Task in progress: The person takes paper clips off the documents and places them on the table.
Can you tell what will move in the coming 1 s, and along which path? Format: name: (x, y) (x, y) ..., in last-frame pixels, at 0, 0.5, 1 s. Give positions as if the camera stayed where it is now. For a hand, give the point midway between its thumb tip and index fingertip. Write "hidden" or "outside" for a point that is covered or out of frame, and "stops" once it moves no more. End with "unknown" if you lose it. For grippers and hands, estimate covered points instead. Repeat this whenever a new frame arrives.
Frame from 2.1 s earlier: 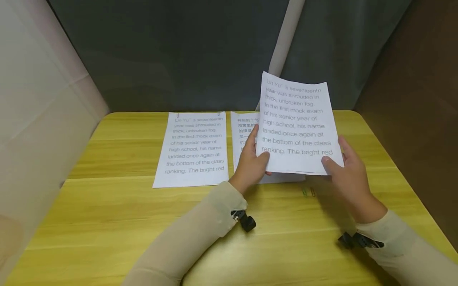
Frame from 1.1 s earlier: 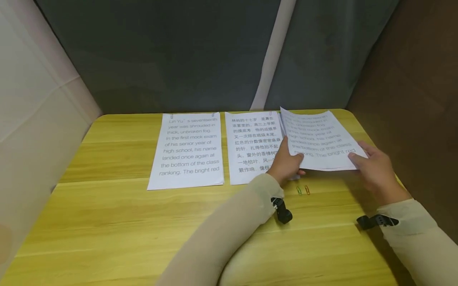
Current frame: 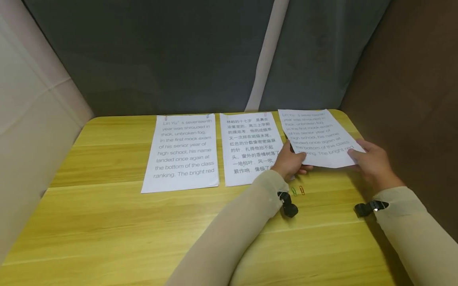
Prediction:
left hand: (292, 146) (281, 140) (258, 124)
right hand: (341, 145) (343, 143) (330, 133)

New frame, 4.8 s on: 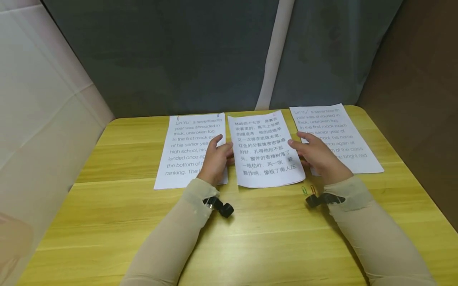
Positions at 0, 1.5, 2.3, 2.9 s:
pink paper clip: (274, 114) (279, 97) (275, 89) (278, 96)
yellow paper clip: (233, 119) (232, 101) (217, 101) (218, 104)
left hand: (217, 138) (216, 132) (205, 124) (205, 123)

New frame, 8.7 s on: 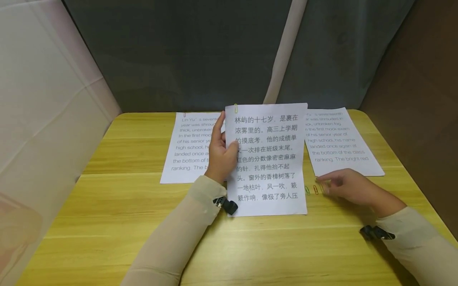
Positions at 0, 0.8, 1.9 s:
right hand: (309, 186) (309, 169) (254, 110)

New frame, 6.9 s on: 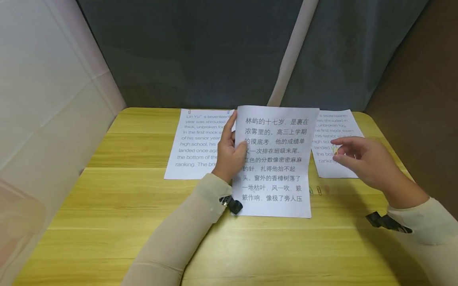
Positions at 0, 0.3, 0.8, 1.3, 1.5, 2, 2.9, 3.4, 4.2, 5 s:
Chinese-text document: (275, 160) (275, 160) (275, 160) (275, 161) (275, 161) (275, 161) (273, 154) (273, 148) (276, 135) (273, 143)
yellow paper clip: (335, 149) (339, 162) (336, 181) (335, 189) stops
left hand: (231, 126) (231, 127) (232, 127) (232, 127) (232, 127) (231, 126) (225, 122) (224, 121) (236, 137) (235, 141)
right hand: (321, 150) (327, 163) (324, 180) (320, 191) (321, 191) (320, 176) (298, 158) (301, 158) (297, 140) (290, 145)

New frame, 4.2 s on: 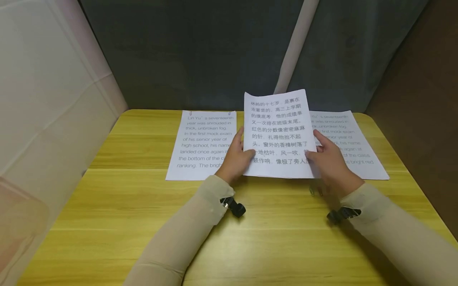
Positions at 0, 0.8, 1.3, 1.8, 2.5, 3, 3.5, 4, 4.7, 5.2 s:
Chinese-text document: (278, 135) (276, 143) stops
left hand: (237, 137) (236, 141) (234, 140) (232, 138) (204, 138) (189, 145) unknown
right hand: (300, 140) (292, 145) (293, 144) (296, 143) (323, 147) unknown

